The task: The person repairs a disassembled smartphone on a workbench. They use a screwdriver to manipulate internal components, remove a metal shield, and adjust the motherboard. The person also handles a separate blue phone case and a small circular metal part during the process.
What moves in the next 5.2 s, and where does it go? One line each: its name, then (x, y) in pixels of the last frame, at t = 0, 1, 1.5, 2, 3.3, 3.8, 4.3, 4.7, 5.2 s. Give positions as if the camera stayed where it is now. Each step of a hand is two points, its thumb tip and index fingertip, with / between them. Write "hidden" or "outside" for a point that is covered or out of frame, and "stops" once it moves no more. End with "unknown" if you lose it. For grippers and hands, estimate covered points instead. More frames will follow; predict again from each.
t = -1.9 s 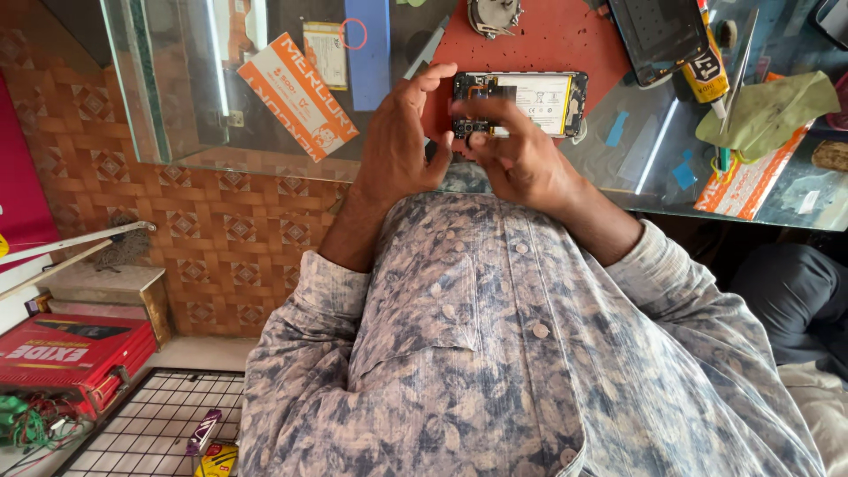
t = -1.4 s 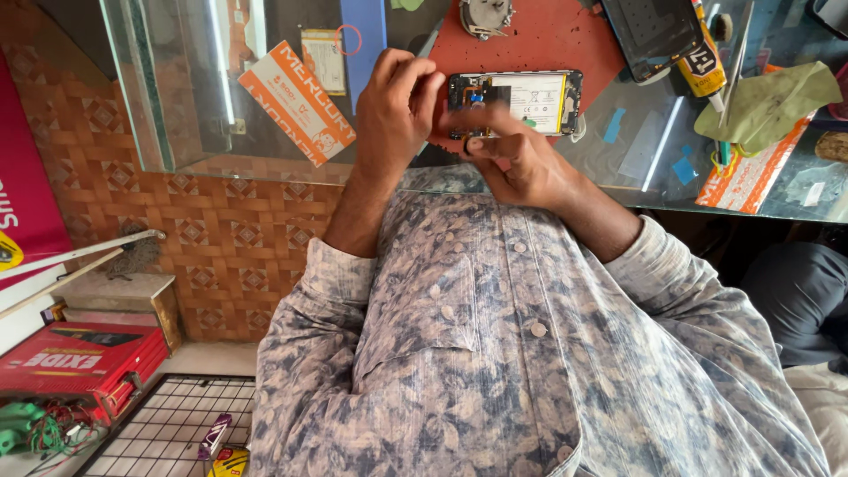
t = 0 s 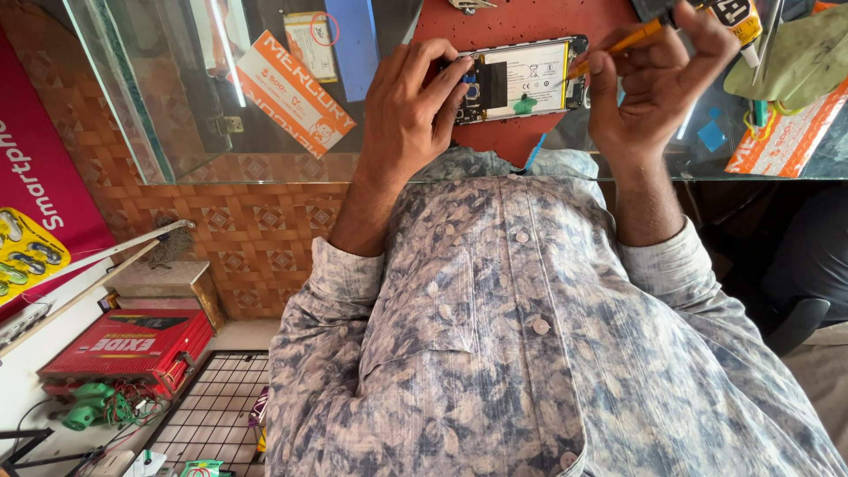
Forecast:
disassembled smartphone: (514, 81) (499, 91) (500, 94) (501, 101) (513, 95) (512, 99) (512, 99) (515, 94) (510, 56)
blue phone back cover: (652, 7) (652, 7) (652, 7) (652, 7) hidden outside outside outside (669, 10)
orange screwdriver: (623, 44) (507, 20) (502, 25) (497, 29) (674, 91) stops
round metal part: (469, 3) (469, 3) (469, 3) (469, 3) (469, 3) outside outside stops
left hand: (462, 85)/(463, 62) (454, 98)/(465, 69) (453, 98)/(466, 70) (456, 103)/(464, 75) (479, 91)/(454, 34) (470, 27)/outside (358, 18)/outside (496, 151)/(491, 35) (489, 92)/(489, 11)
right hand: (598, 53)/(679, 22) (484, 54)/(501, 41) (487, 54)/(505, 43) (485, 54)/(500, 37) unknown

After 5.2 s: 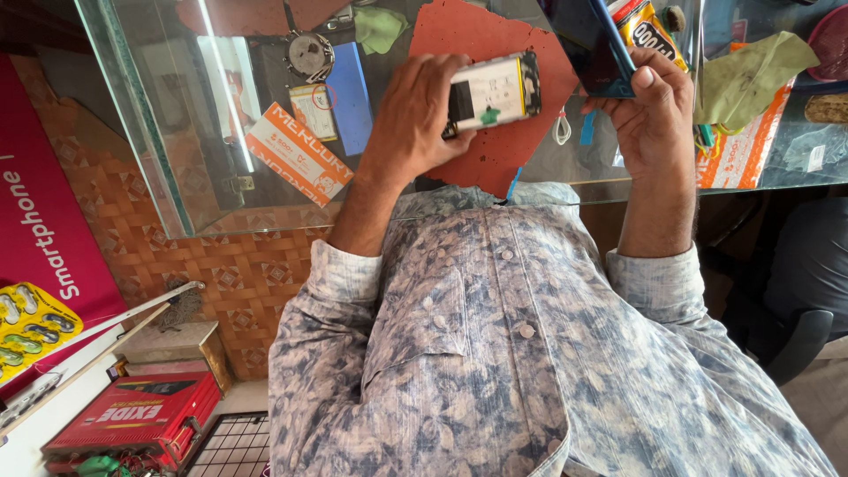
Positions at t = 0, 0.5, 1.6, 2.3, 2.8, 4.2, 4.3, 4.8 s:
disassembled smartphone: (482, 95) (482, 81) (468, 74) stops
blue phone back cover: (588, 40) (599, 27) (497, 65) (507, 74) (531, 72) (565, 124) (567, 121) (560, 138)
left hand: (468, 127)/(458, 60) (486, 132)/(462, 48) (528, 151)/(506, 58) (523, 159)/(520, 70) (540, 154)/(500, 55) (557, 165)/(557, 85) (554, 169)/(561, 77) (544, 179)/(560, 63)
right hand: (645, 71)/(614, 57) (624, 80)/(627, 52) (531, 162)/(542, 100) (524, 170)/(542, 94) (549, 146)/(546, 111) (646, 96)/(595, 113) (648, 110)/(607, 114) (625, 136)/(630, 124)

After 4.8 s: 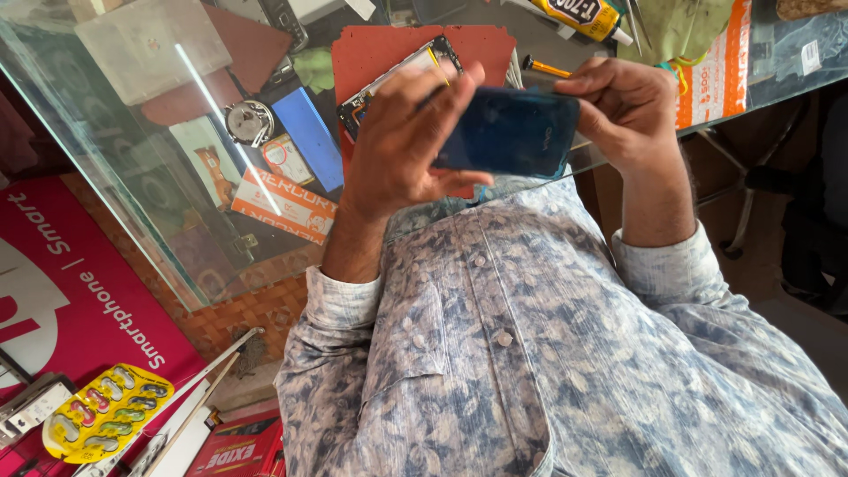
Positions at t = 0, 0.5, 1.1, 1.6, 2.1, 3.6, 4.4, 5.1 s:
disassembled smartphone: (398, 82) (398, 82) (398, 82) (391, 97) (401, 96) (376, 74) (366, 69) (362, 113)
blue phone back cover: (501, 131) (444, 63) (454, 63) (501, 70) (527, 28) (509, 33) (529, 47) (529, 47)
yellow T-7000 glue tube: (583, 13) (583, 13) (583, 13) (583, 13) (583, 13) (583, 13) outside (489, 203)
red work mat: (411, 93) (411, 93) (411, 93) (411, 93) (414, 113) (386, 99) (375, 93) (382, 137)
left hand: (492, 180)/(456, 71) (506, 139)/(403, 45) (503, 133)/(406, 46) (447, 121)/(400, 67) (417, 133)/(370, 67) (465, 98)/(430, 46) (457, 104)/(423, 63) (534, 207)/(503, 115)
right hand: (571, 104)/(573, 91) (509, 138)/(526, 129) (516, 126)/(524, 106) (580, 54)/(563, 46) (620, 17)/(605, 15) (590, 56)/(579, 40) (592, 1)/outside (521, 228)/(511, 154)

